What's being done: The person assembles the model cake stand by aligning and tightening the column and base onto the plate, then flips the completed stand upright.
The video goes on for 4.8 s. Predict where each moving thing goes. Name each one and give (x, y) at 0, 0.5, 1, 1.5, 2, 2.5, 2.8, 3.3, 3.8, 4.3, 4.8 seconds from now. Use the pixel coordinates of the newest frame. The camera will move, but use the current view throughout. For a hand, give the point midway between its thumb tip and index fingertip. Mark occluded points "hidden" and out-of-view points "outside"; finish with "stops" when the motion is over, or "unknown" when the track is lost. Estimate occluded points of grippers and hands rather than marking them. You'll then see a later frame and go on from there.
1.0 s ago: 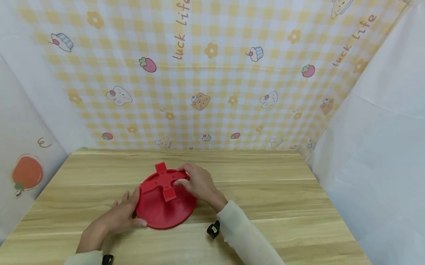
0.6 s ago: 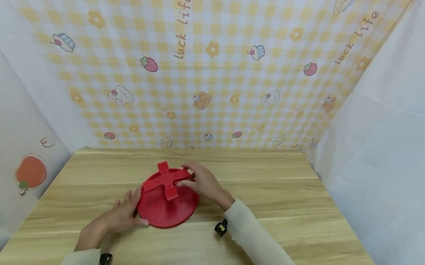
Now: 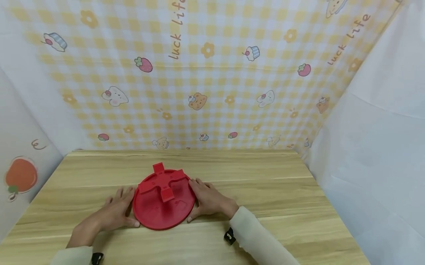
red plastic cake stand: (163, 199) (165, 199) (172, 197) (175, 192) (178, 184) (180, 179) (182, 175) (181, 169) (183, 167) (184, 166) (184, 164)
left hand: (135, 207) (140, 206) (146, 205) (148, 198) (149, 193) (151, 186) (151, 183) (148, 177) (150, 175) (152, 173) (152, 170)
right hand: (183, 200) (184, 198) (189, 197) (195, 190) (201, 178) (201, 173) (204, 169) (208, 166) (209, 163) stops

